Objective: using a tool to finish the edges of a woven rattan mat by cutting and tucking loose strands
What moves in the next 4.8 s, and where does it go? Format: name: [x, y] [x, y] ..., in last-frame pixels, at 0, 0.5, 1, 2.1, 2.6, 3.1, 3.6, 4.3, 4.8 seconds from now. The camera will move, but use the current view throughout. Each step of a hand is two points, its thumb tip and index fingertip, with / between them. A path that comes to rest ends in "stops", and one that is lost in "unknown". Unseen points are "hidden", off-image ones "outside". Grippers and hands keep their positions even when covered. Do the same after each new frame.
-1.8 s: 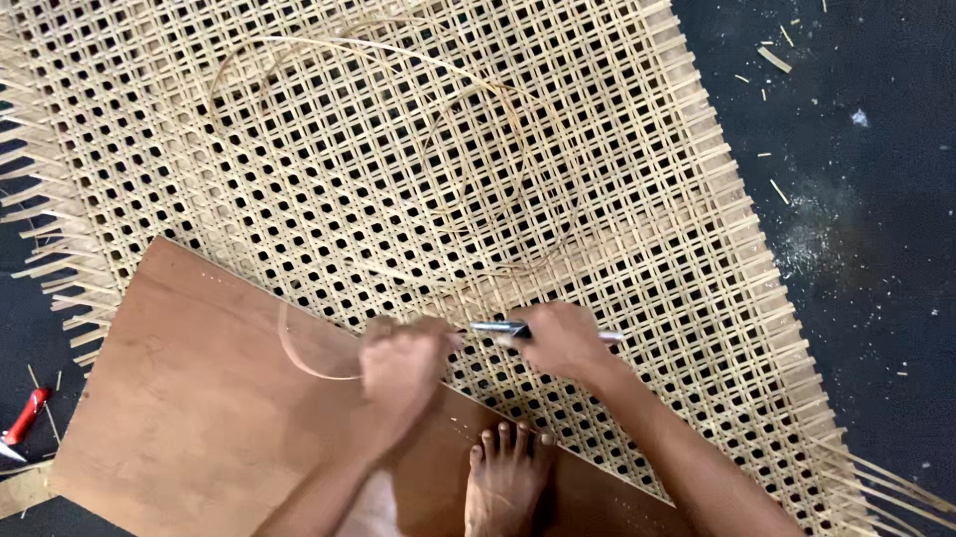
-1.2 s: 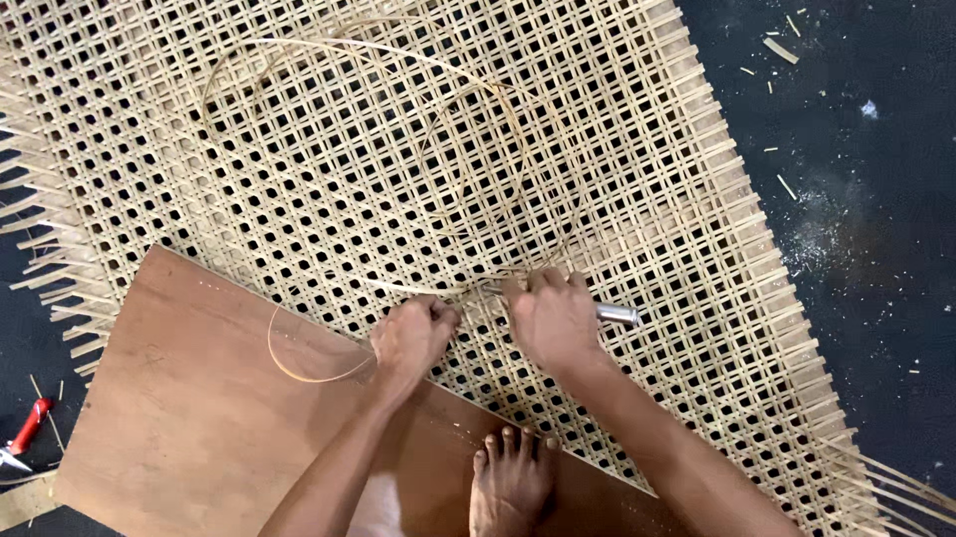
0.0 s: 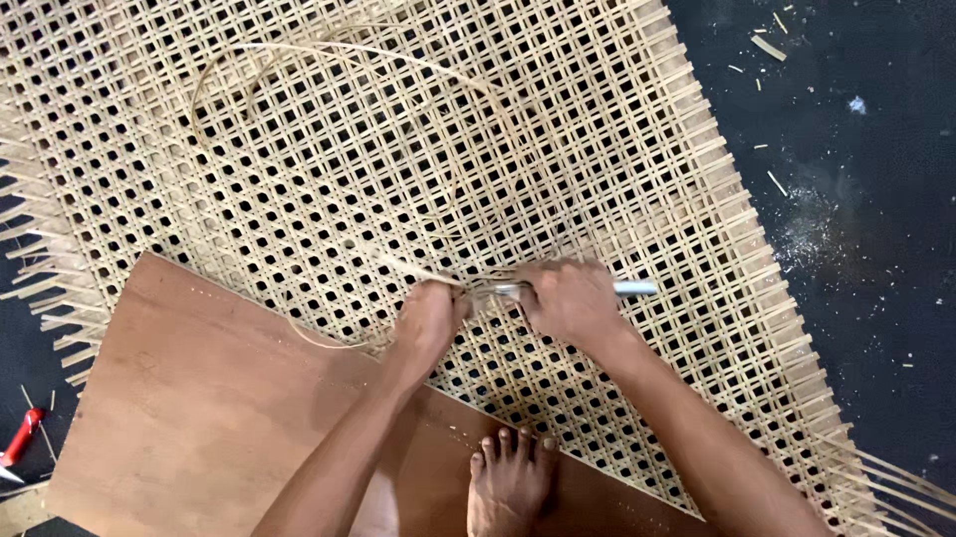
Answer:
metal weaving tool with black grip: [568, 289] [534, 297] [587, 320] [593, 327] [573, 313] [548, 306] [606, 326] [606, 299] [576, 319]
long loose rattan strand: [336, 346] [434, 266] [446, 279] [442, 272] [447, 265] [428, 278] [476, 293] [434, 296] [431, 286]
left hand: [466, 311]/[464, 324] [486, 323]/[493, 318] [475, 327]/[467, 336] [465, 317]/[457, 331] [491, 309]/[483, 309] [348, 309]/[349, 311] [525, 332]/[532, 328] [499, 323]/[488, 316] [524, 310]/[523, 288]
right hand: [527, 297]/[523, 291] [511, 319]/[518, 322] [542, 318]/[542, 313] [544, 324]/[541, 315] [526, 314]/[539, 291] [531, 305]/[534, 286] [586, 336]/[588, 317] [561, 308]/[553, 306] [538, 317]/[544, 308]

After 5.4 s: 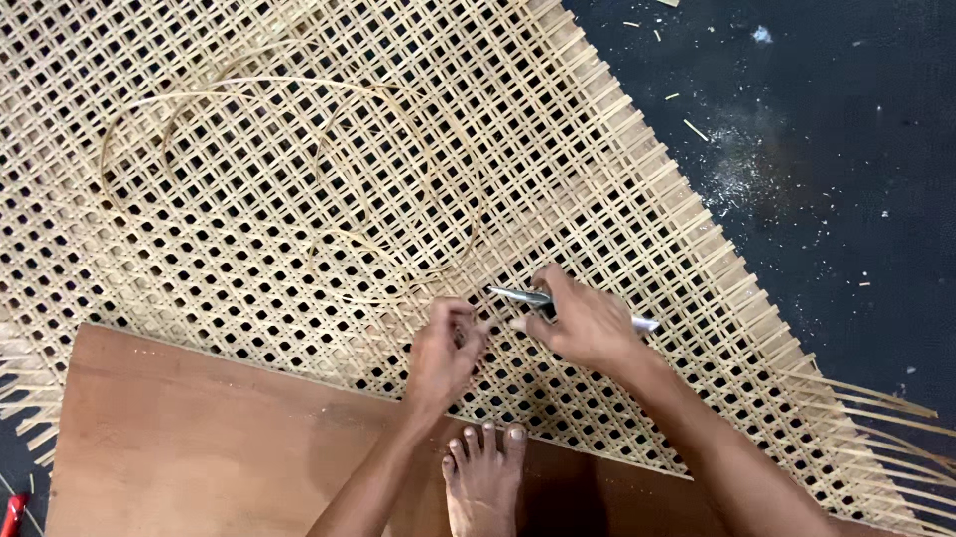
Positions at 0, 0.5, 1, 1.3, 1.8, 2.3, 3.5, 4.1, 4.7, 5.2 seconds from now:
metal weaving tool with black grip: [571, 307] [564, 281] [537, 303] [586, 308] [523, 376] [536, 365] [581, 354] [537, 314] [909, 414] [904, 359]
long loose rattan strand: [373, 304] [378, 301] [386, 302] [485, 308] [445, 309] [446, 297] [456, 312] [362, 322] [617, 336] [663, 355]
left hand: [489, 334]/[475, 316] [470, 321]/[457, 311] [480, 337]/[490, 294] [466, 283]/[463, 259] [382, 386]/[373, 373] [377, 384]/[374, 378] [371, 375]/[373, 366] [328, 399]/[321, 368] [412, 284]/[408, 271] [584, 373]/[571, 368]
right hand: [537, 326]/[543, 299] [524, 300]/[518, 295] [507, 312]/[515, 302] [559, 313]/[569, 312] [509, 352]/[507, 320] [509, 347]/[522, 316] [567, 315]/[557, 316] [512, 318]/[520, 315] [485, 415]/[470, 440] [764, 369]/[758, 377]

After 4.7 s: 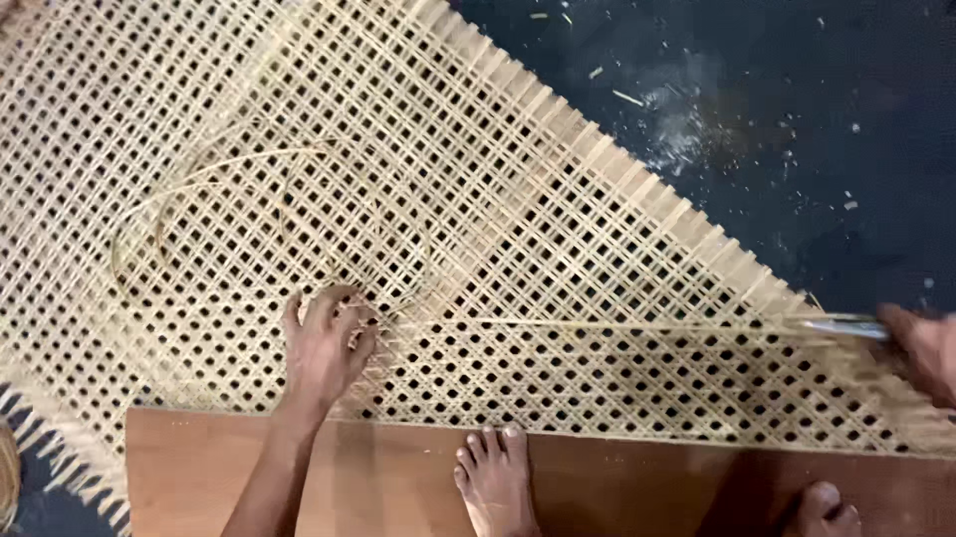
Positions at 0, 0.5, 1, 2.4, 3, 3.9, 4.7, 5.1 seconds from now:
metal weaving tool with black grip: [889, 331] [860, 277] [558, 320] [594, 308] [609, 298] [603, 285] [608, 311] [631, 300]
long loose rattan strand: [583, 324] [620, 333] [387, 442] [477, 344] [464, 333] [489, 327] [547, 320] [477, 328]
left hand: [373, 325]/[365, 314] [537, 370]/[532, 367] [469, 355]/[472, 369] [498, 364]/[495, 381] [497, 341]/[500, 352] [511, 327]/[500, 349] [532, 344]/[540, 326] [517, 357]/[510, 340]
right hand: [480, 428]/[469, 456] [730, 321]/[726, 331] [509, 324]/[529, 322] [560, 322]/[561, 313] [572, 309]/[574, 301] [559, 305]/[565, 318] [608, 318]/[594, 311] [583, 306]/[592, 313]

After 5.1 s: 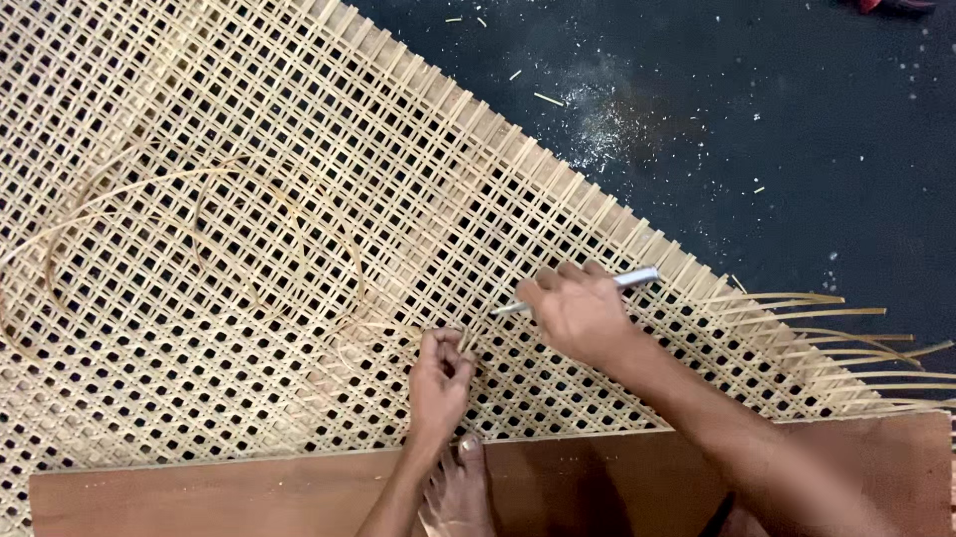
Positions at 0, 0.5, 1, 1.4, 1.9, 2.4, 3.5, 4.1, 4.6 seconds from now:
metal weaving tool with black grip: [575, 292] [546, 275] [532, 306] [556, 304] [544, 292] [697, 301] [600, 292] [581, 266] [572, 271]
long loose rattan strand: [426, 331] [425, 330] [474, 328] [490, 313] [409, 327] [546, 315] [499, 336] stops
left hand: [469, 358]/[461, 341] [469, 358]/[462, 337] [476, 325]/[460, 293] [476, 309]/[466, 281] [400, 345]/[385, 308] [423, 335]/[420, 322] [499, 369]/[494, 386] [504, 358]/[509, 378] [494, 359]/[503, 377]
right hand: [528, 302]/[539, 308] [502, 303]/[512, 309] [506, 319]/[506, 303] [546, 318]/[548, 316] [508, 313]/[526, 307] [650, 310]/[669, 298] [566, 308]/[567, 306] [549, 292]/[549, 296] [543, 298]/[546, 303]

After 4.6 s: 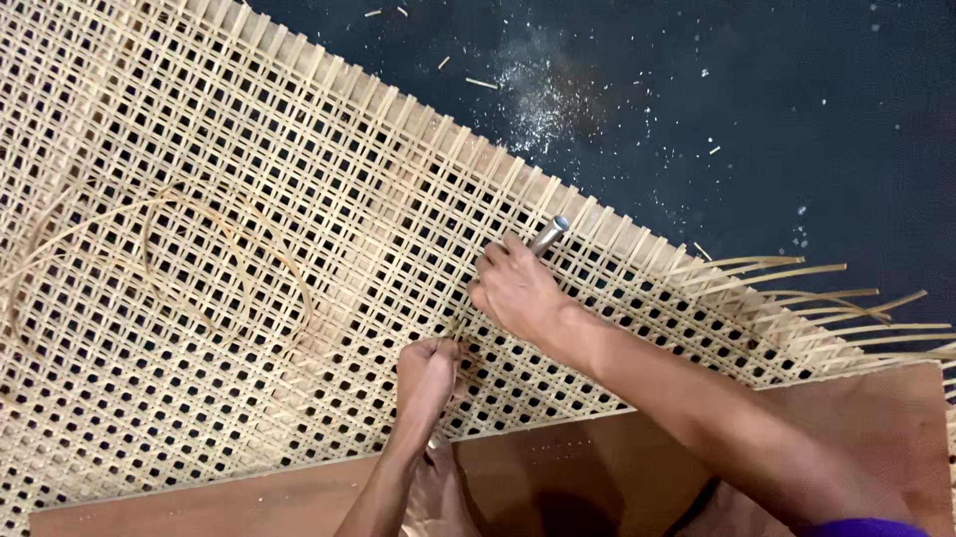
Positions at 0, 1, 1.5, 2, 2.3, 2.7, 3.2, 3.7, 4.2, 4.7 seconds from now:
metal weaving tool with black grip: [521, 261] [543, 308] [585, 265] [583, 259] [539, 285] [566, 283] [771, 240] [799, 335] [629, 263] [572, 253]
long loose rattan strand: [456, 331] [500, 338] [473, 322] [489, 312] [495, 313] [451, 327] [598, 281] [696, 313] [505, 321] [507, 322]
left hand: [454, 358]/[464, 376] [504, 339]/[486, 302] [482, 347]/[482, 367] [493, 313]/[480, 313] [497, 325]/[478, 306] [443, 357]/[434, 335] [453, 318]/[449, 293] [650, 334]/[659, 323] [496, 336]/[497, 356] [504, 336]/[509, 360]
right hand: [494, 291]/[500, 296] [533, 331]/[525, 335] [540, 290]/[542, 294] [539, 289]/[549, 282] [514, 299]/[517, 292] [557, 291]/[546, 281] [763, 258]/[750, 255] [740, 357]/[752, 354] [591, 273]/[580, 274] [547, 268]/[543, 272]

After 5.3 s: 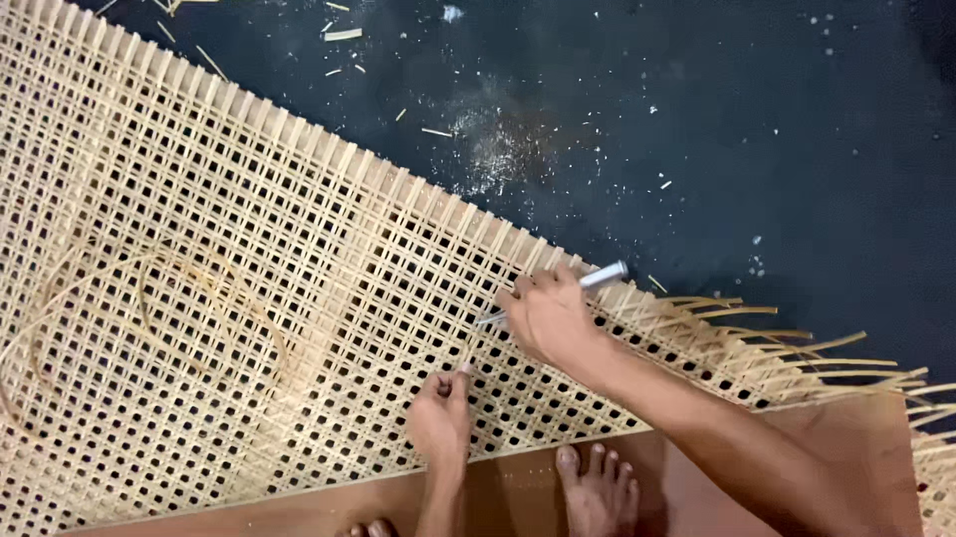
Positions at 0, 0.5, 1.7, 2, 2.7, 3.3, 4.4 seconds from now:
metal weaving tool with black grip: [553, 294] [563, 289] [534, 328] [566, 321] [596, 281] [577, 318] [640, 304]
long loose rattan strand: [466, 358] [467, 358] [494, 349] [502, 349] [499, 343] [465, 352] [517, 349]
left hand: [463, 368]/[466, 386] [463, 371]/[463, 374] [486, 365]/[478, 361] [502, 359]/[502, 358] [502, 352]/[493, 343] [453, 369]/[444, 353] [521, 378]/[522, 395]
right hand: [511, 310]/[524, 316] [531, 319]/[532, 314] [522, 346]/[519, 336] [518, 345]/[535, 330] [549, 311]/[557, 319] [552, 312]/[547, 297] [584, 316]/[582, 313]

